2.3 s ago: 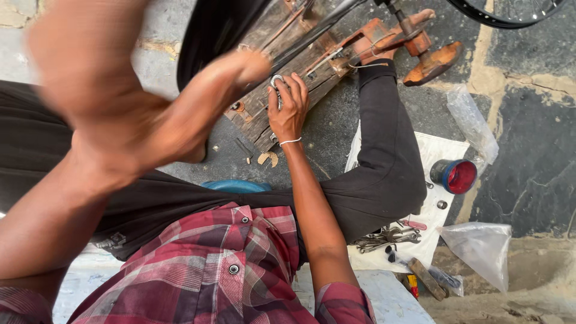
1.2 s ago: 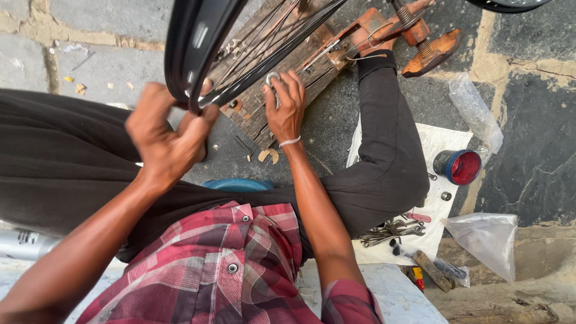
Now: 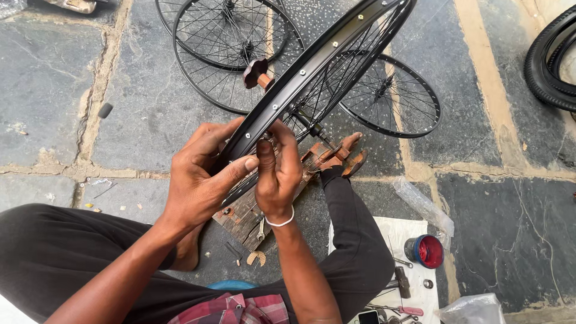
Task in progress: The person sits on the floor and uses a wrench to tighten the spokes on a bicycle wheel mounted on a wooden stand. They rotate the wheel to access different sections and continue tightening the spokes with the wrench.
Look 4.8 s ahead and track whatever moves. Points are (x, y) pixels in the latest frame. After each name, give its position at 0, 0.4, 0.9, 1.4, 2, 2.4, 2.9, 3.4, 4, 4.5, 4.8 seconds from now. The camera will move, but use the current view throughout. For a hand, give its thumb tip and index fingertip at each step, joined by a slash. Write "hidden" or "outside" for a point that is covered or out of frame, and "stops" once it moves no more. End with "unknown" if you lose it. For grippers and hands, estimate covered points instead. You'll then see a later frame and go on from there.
black spoked bicycle wheel: (311, 90) (312, 94) (311, 91) (306, 98) (305, 109) (272, 120) (298, 100) stops
round silver spoke wrench: (268, 141) (262, 150) hidden hidden hidden (299, 203) (284, 215) stops
left hand: (254, 162)/(243, 120) (254, 163)/(247, 123) (255, 164)/(241, 132) (257, 165)/(235, 125) (286, 144)/(269, 78) (170, 169)/(192, 176) (248, 161)/(242, 163) (259, 165)/(240, 175) stops
right hand: (264, 145)/(269, 122) (258, 155)/(265, 134) (263, 148)/(252, 124) (260, 148)/(248, 115) (271, 129)/(291, 105) (300, 200)/(300, 199) (283, 216)/(281, 217) stops

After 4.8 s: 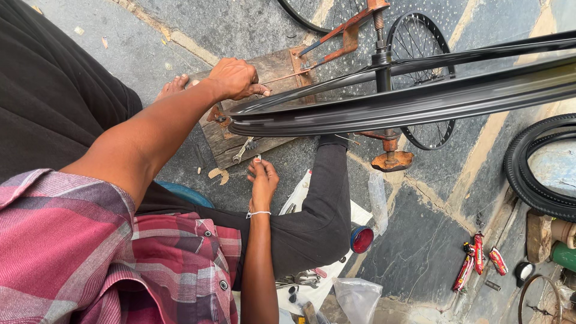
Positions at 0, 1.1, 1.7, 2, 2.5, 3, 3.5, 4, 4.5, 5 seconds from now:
black spoked bicycle wheel: (392, 90) (392, 90) (392, 90) (392, 90) (398, 91) (428, 86) (428, 86) (428, 86) (389, 81) (387, 88)
round silver spoke wrench: (258, 158) (257, 158) (255, 158) (251, 144) (232, 140) (226, 147) (227, 155) (226, 142) (221, 132) (241, 174)
left hand: (269, 97)/(242, 90) (268, 97)/(243, 90) (267, 96)/(241, 89) (268, 96)/(242, 89) (267, 96)/(241, 87) (265, 91)/(244, 81) (243, 63)/(241, 62) (255, 82)/(244, 74) (260, 87)/(237, 80) (256, 85)/(244, 79)
right hand: (257, 160)/(254, 159) (256, 160)/(253, 159) (255, 159)/(251, 158) (248, 149)/(243, 146) (219, 119)/(233, 118) (214, 134)/(228, 147) (216, 143)/(229, 154) (207, 127)/(230, 140) (217, 113)/(226, 124) (225, 139)/(236, 168)

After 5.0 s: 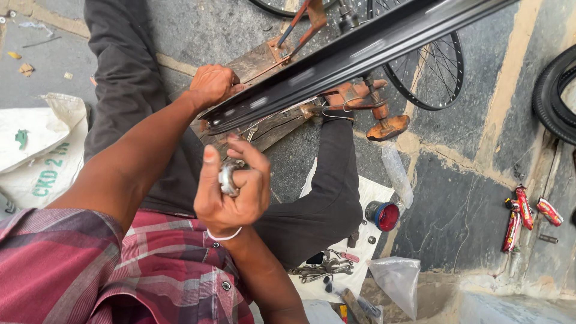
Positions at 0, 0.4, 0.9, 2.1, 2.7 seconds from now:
black spoked bicycle wheel: (351, 56) (343, 61) (336, 59) (406, 87) (440, 135)
round silver spoke wrench: (229, 177) (216, 151) (223, 140) (293, 170) hidden
left hand: (247, 89)/(236, 87) (241, 87)/(235, 88) (236, 86)/(234, 85) (254, 162)/(248, 139) (390, 196)/(374, 180)
right hand: (205, 147)/(224, 173) (204, 128)/(219, 151) (217, 132)/(226, 136) (278, 175)/(296, 157) (386, 210)/(416, 184)

